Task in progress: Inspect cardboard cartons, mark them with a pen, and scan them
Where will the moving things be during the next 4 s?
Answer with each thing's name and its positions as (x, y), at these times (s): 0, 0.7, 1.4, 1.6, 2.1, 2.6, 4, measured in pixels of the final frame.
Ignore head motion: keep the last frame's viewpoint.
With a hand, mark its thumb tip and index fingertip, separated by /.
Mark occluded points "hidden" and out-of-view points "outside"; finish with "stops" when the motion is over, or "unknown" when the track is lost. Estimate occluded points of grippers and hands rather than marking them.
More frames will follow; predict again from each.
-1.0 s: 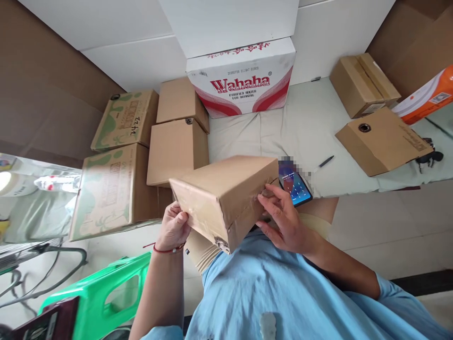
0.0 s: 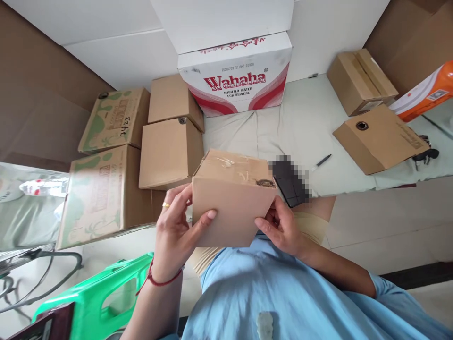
taped brown carton with torn corner: (232, 198) (226, 155) (225, 150) (226, 150) (233, 156) stops
black and clear pen: (322, 161) (322, 161) (328, 149) (358, 122) (278, 129) (289, 131) (331, 129)
left hand: (213, 208)/(204, 186) (206, 194)/(205, 181) (234, 173)/(239, 160) (237, 172)/(246, 161) (237, 184)/(252, 176) (239, 185)/(253, 180) (238, 190)/(252, 181)
right hand: (254, 222)/(258, 204) (290, 161)/(283, 158) (324, 154)/(326, 153) (343, 119)/(351, 133) (260, 134)/(270, 156) (267, 135)/(279, 153) (301, 130)/(298, 145)

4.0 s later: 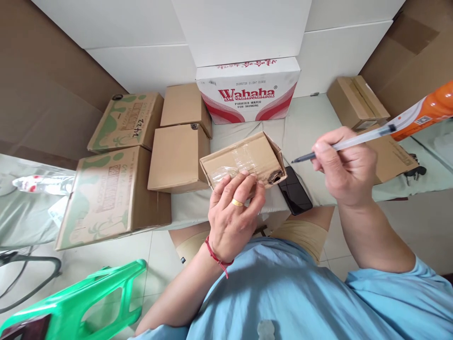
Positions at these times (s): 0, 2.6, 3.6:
taped brown carton with torn corner: (243, 162) (92, 112) (92, 112)
flat printed brown carton with round hole: (391, 158) (391, 158) (368, 160)
black and clear pen: (343, 144) (320, 180) (320, 180)
left hand: (250, 195)/(266, 187) (181, 200)/(177, 199) (217, 198)/(217, 199)
right hand: (318, 143)/(311, 156) (383, 180)/(382, 176) (377, 174)/(384, 180)

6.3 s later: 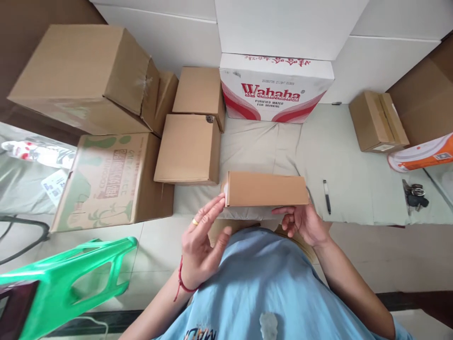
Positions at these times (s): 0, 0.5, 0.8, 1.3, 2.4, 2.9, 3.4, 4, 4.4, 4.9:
flat printed brown carton with round hole: (265, 189) (260, 196) (247, 193) (237, 197) (258, 194) (271, 207) (255, 199) (260, 182) (265, 177) (263, 175)
black and clear pen: (327, 196) (327, 196) (327, 196) (327, 196) (327, 196) (327, 196) (327, 196) (327, 190) (337, 194) (278, 182)
left hand: (227, 227)/(226, 203) (227, 227)/(225, 206) (213, 205)/(212, 206) (188, 206)/(188, 209) (223, 207)/(225, 200) (218, 210)/(225, 206) (219, 196)/(227, 191) (240, 208)/(226, 184) (248, 201)/(241, 176) (251, 202)/(240, 176)
right hand: (300, 193)/(277, 202) (300, 196)/(276, 207) (291, 207)/(276, 194) (264, 230)/(268, 199) (291, 200)/(284, 196) (312, 211)/(310, 189) (287, 196)/(283, 186) (323, 193)/(327, 189) (337, 191)/(342, 196) (286, 161)/(267, 173)

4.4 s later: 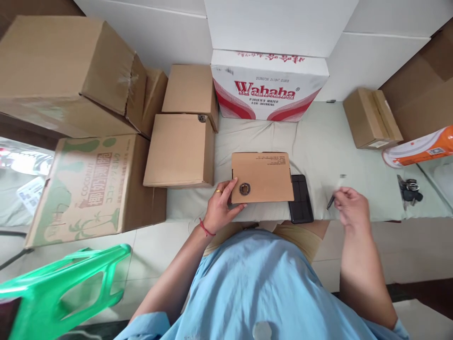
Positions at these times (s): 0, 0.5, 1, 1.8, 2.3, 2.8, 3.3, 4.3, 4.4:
flat printed brown carton with round hole: (262, 177) (260, 175) (262, 174) (263, 175) (263, 174) (264, 175) (262, 174) (268, 170) (269, 169)
black and clear pen: (335, 192) (276, 182) (265, 194) (266, 196) (269, 195) (270, 200) (337, 186) (333, 178) (333, 178)
left hand: (245, 202)/(237, 177) (249, 204)/(237, 177) (249, 203)/(237, 177) (248, 202)/(237, 177) (249, 203)/(237, 177) (248, 202)/(237, 178) (248, 202)/(236, 177) (252, 194)/(243, 170) (253, 194)/(243, 171)
right hand: (335, 188)/(340, 193) (283, 161)/(265, 173) (254, 190)/(255, 188) (252, 195)/(253, 199) (256, 189)/(255, 192) (257, 196)/(259, 201) (324, 179)/(322, 174) (292, 211)/(313, 198) (296, 213)/(316, 198)

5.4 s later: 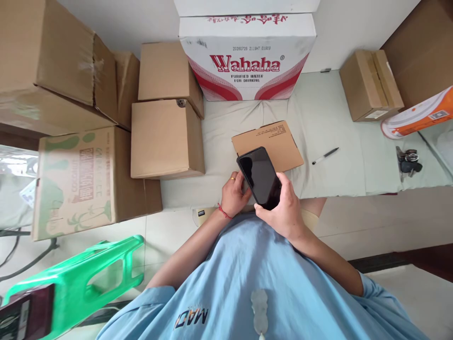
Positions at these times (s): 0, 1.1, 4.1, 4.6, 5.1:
flat printed brown carton with round hole: (270, 147) (265, 152) (56, 178) stops
long narrow taped carton: (370, 86) (370, 86) (370, 86) (370, 83) (314, 107)
black smartphone: (260, 178) (346, 175) (343, 170) stops
left hand: (248, 187)/(248, 171) (250, 184)/(245, 164) (224, 178)/(224, 179) (223, 177)/(223, 179) (224, 177)/(221, 174)
right hand: (258, 203)/(274, 172) (325, 186)/(355, 180) (375, 84)/(398, 91) (377, 82)/(385, 101) (321, 179)/(341, 136)

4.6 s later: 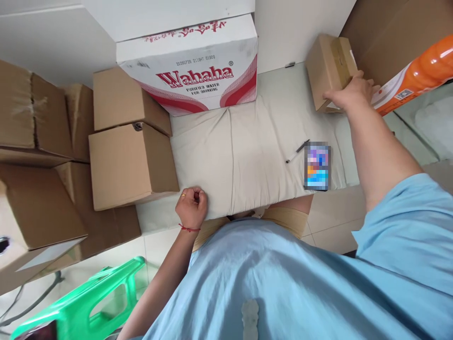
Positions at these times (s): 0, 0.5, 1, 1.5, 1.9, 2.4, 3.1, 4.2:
long narrow taped carton: (333, 72) (255, 115) (230, 173) (250, 180) (234, 179) (228, 183) (236, 188) (237, 194)
right hand: (341, 69)/(356, 86) (286, 184)/(300, 136) (263, 194)/(272, 162) (290, 175)/(288, 170) (287, 178)/(286, 173) (279, 208)/(274, 181) (286, 210)/(282, 196) (287, 182)/(286, 179)

